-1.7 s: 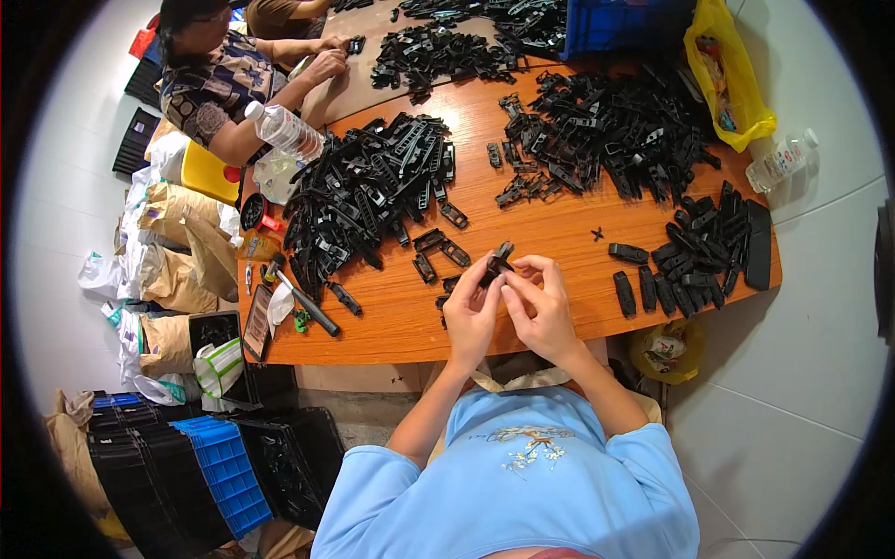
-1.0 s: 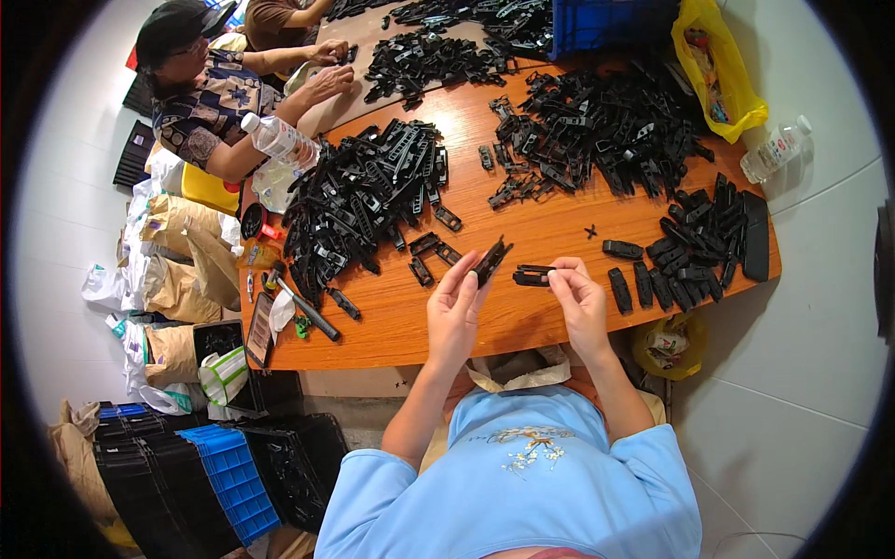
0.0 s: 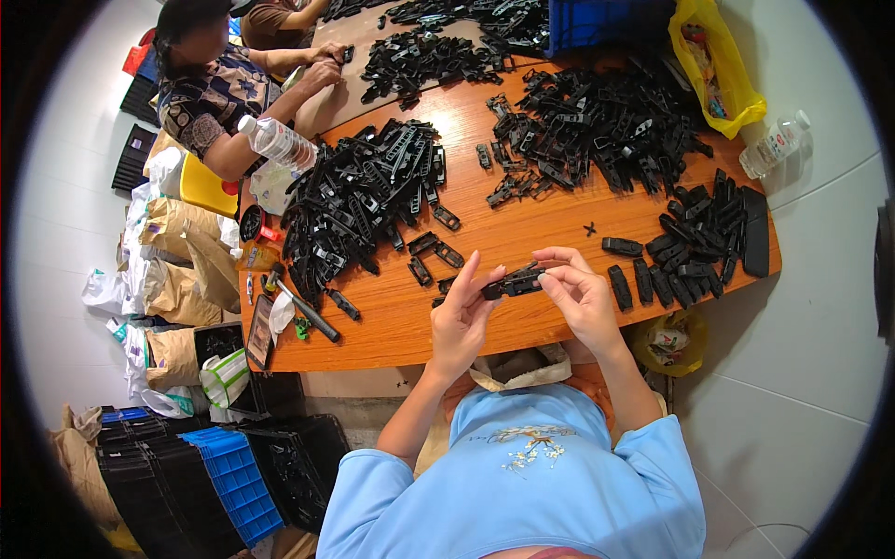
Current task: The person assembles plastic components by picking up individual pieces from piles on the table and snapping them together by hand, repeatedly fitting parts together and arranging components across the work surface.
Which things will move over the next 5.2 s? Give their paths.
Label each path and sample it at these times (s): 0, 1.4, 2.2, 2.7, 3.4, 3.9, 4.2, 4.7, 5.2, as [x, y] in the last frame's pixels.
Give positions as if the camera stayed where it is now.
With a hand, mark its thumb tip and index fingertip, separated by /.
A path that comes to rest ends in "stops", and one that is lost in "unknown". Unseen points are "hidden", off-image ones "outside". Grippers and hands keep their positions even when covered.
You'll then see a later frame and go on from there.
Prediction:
long black plastic clip body: [506, 282] [519, 282] [521, 293] [528, 294] [512, 292] [516, 306] [525, 316] [538, 326] hidden
short black plastic clip lever: [524, 284] [535, 287] [533, 296] [539, 295] [523, 297] [528, 310] [535, 321] [544, 330] hidden
left hand: [495, 302]/[477, 254] [504, 299]/[505, 269] [508, 307]/[510, 293] [518, 311]/[519, 299] [497, 309]/[495, 268] [501, 321]/[510, 283] [507, 329]/[518, 292] [513, 336]/[525, 314] [504, 322]/[514, 306]
right hand: [542, 283]/[535, 284] [541, 298]/[553, 290] [534, 308]/[542, 296] [547, 305]/[547, 303] [539, 299]/[533, 292] [544, 320]/[537, 297] [544, 331]/[538, 305] [564, 331]/[560, 315] [701, 260]/[711, 249]

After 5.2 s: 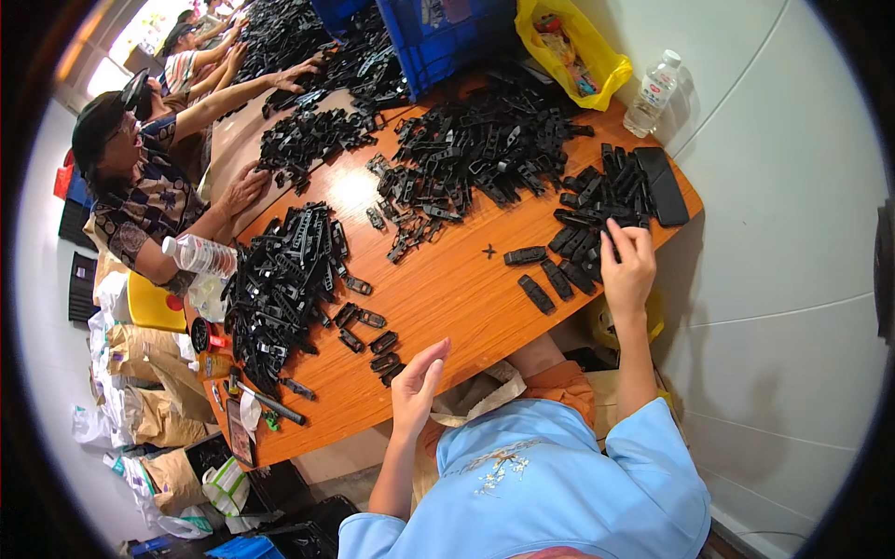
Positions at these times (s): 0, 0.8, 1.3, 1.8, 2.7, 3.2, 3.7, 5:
long black plastic clip body: hidden hidden hidden [364, 396] [457, 393] [504, 407] [474, 379] [486, 394]
short black plastic clip lever: [383, 342] [383, 342] [383, 342] [387, 341] [476, 384] [492, 389] [507, 393] [499, 396]
left hand: [437, 362]/[443, 344] [422, 374]/[426, 357] [419, 374]/[424, 357] [342, 407]/[350, 389] [460, 396]/[456, 387] [497, 413]/[499, 398] [464, 375]/[456, 347] [468, 397]/[482, 369]
right hand: [609, 237]/[615, 223] [516, 162]/[513, 157] [429, 383]/[412, 367] [407, 341]/[402, 337] [486, 390]/[477, 370] [521, 413]/[521, 400] [526, 386]/[517, 391] [502, 411]/[500, 396]

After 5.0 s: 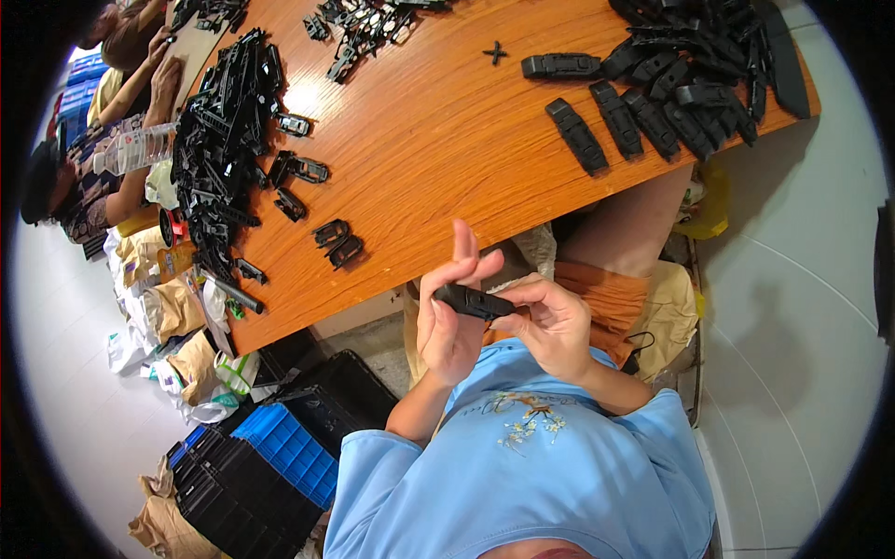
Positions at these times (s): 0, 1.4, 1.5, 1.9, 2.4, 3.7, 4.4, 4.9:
long black plastic clip body: hidden hidden outside [372, 315] [326, 313] [423, 232] [426, 242] [405, 259]
short black plastic clip lever: [344, 252] [344, 252] [344, 252] [344, 252] [358, 251] [443, 235] [447, 234] [429, 255]
left hand: [434, 312]/[465, 261] [340, 320]/[332, 289] [347, 317]/[340, 286] [358, 325]/[373, 292] [308, 339]/[314, 310] [390, 263]/[404, 225] [396, 265]/[410, 228] [413, 275]/[394, 241]
right hand: [495, 325]/[496, 299] outside outside [390, 315]/[366, 299] [374, 285]/[354, 261] [460, 242]/[452, 228] [456, 243]/[450, 229] [436, 265]/[437, 234]

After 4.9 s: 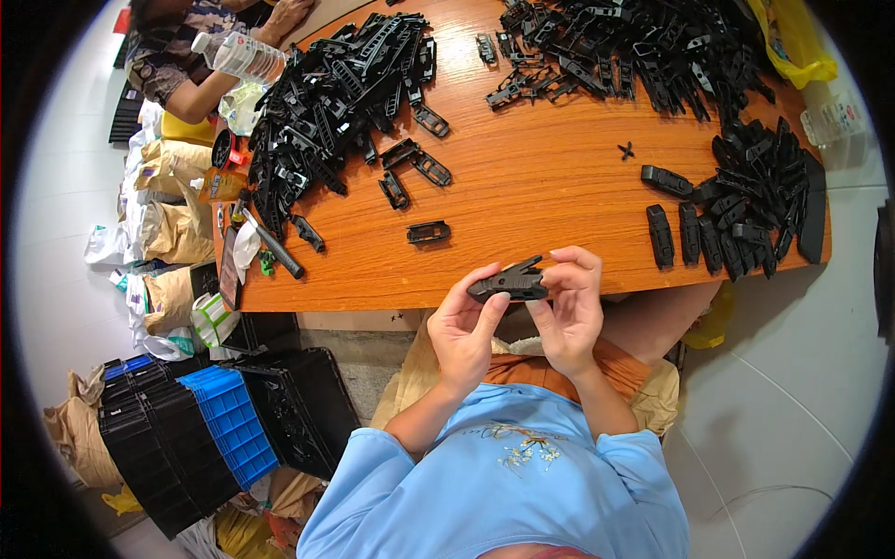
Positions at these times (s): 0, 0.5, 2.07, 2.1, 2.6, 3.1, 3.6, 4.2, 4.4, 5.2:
long black plastic clip body: [502, 284] [506, 302] hidden hidden hidden hidden hidden hidden hidden hidden
short black plastic clip lever: [524, 288] [532, 310] hidden hidden hidden hidden hidden hidden hidden hidden
long black plastic clip body: hidden hidden hidden hidden [596, 105] [427, 55] [434, 45] [487, 67] [484, 71] [489, 82]
short black plastic clip lever: [428, 232] [428, 232] [428, 232] [428, 232] [428, 232] [428, 232] [433, 227] [502, 90] stops
left hand: [501, 300]/[491, 265] [495, 315]/[495, 280] [234, 73]/[264, 38] [253, 66]/[284, 34] [492, 86]/[509, 40] [401, 37]/[419, 25] [399, 31]/[421, 17] [450, 61]/[476, 37] [451, 65]/[479, 40] [462, 80]/[489, 49]
right hand: [532, 298]/[544, 273] [537, 321]/[532, 277] [729, 121]/[741, 115] [724, 119]/[737, 111] [602, 123]/[596, 90] [474, 219]/[479, 209] [445, 241]/[444, 228] [535, 88]/[514, 102] [534, 82]/[511, 102] [535, 90]/[512, 107]

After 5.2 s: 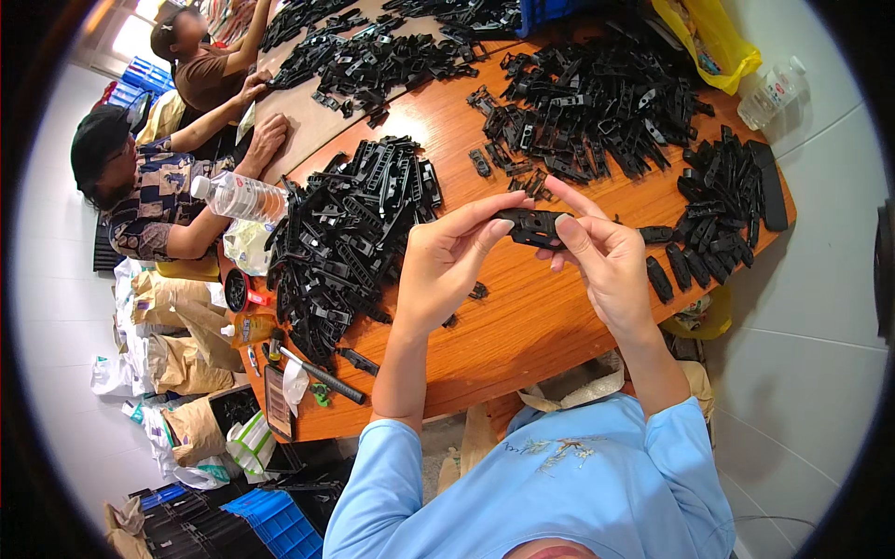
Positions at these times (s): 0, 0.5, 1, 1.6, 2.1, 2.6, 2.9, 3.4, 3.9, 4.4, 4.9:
long black plastic clip body: [526, 222] [526, 223] [540, 225] [529, 244] [530, 259] hidden hidden hidden hidden hidden hidden
short black plastic clip lever: [540, 232] [543, 231] [551, 236] [553, 258] [554, 266] hidden hidden hidden hidden hidden hidden
long black plastic clip body: hidden hidden hidden hidden hidden hidden [654, 131] [582, 167] [411, 176] [454, 181] [487, 268]
short black plastic clip lever: [478, 291] [478, 291] [478, 291] [478, 291] [478, 291] [478, 291] [478, 291] [478, 291] [467, 285] [510, 296] [587, 225]
left hand: [505, 225]/[518, 192] [503, 222]/[515, 195] [517, 239]/[527, 203] [515, 255]/[522, 215] [516, 274]/[529, 240] [416, 206]/[416, 164] [374, 202]/[381, 169] [481, 197]/[487, 172] [374, 187]/[380, 165] [412, 185]/[422, 163] [498, 214]/[529, 232]
right hand: [564, 224]/[544, 236] [566, 225]/[547, 236] [569, 235]/[557, 236] [556, 283]/[556, 227] [559, 286]/[560, 254] [723, 198]/[732, 187] [658, 159]/[652, 140] [589, 174]/[588, 159] [477, 309]/[473, 288] [516, 312]/[513, 292] [590, 246]/[594, 228]

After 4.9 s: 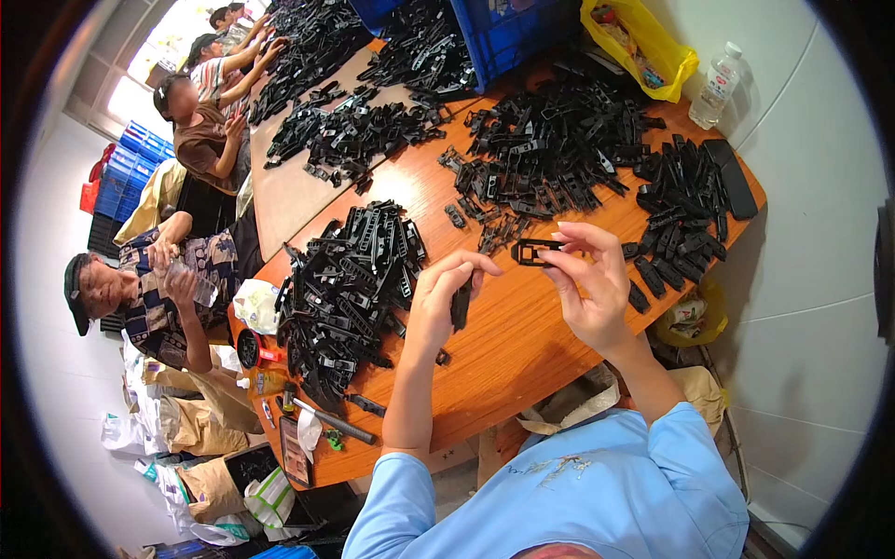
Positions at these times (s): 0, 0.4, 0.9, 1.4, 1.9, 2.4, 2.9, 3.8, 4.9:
long black plastic clip body: [460, 303] [502, 248] [468, 282] [511, 243] [506, 249] [503, 248] [506, 254] [522, 278] hidden
short black plastic clip lever: [538, 253] [519, 245] [547, 227] [521, 254] [521, 249] [519, 248] [523, 254] [539, 279] hidden
left hand: [462, 256]/[492, 268] [498, 270]/[495, 238] [451, 253]/[444, 215] [479, 247]/[491, 224] [469, 247]/[481, 229] [474, 252]/[481, 231] [474, 258]/[482, 237] [493, 279]/[502, 258] [365, 256]/[373, 226]
right hand: [546, 271]/[544, 254] [518, 281]/[515, 253] [565, 240]/[553, 231] [535, 260]/[526, 251] [536, 255]/[532, 250] [535, 255]/[528, 247] [539, 260]/[531, 250] [548, 292]/[539, 263] [671, 180]/[673, 165]

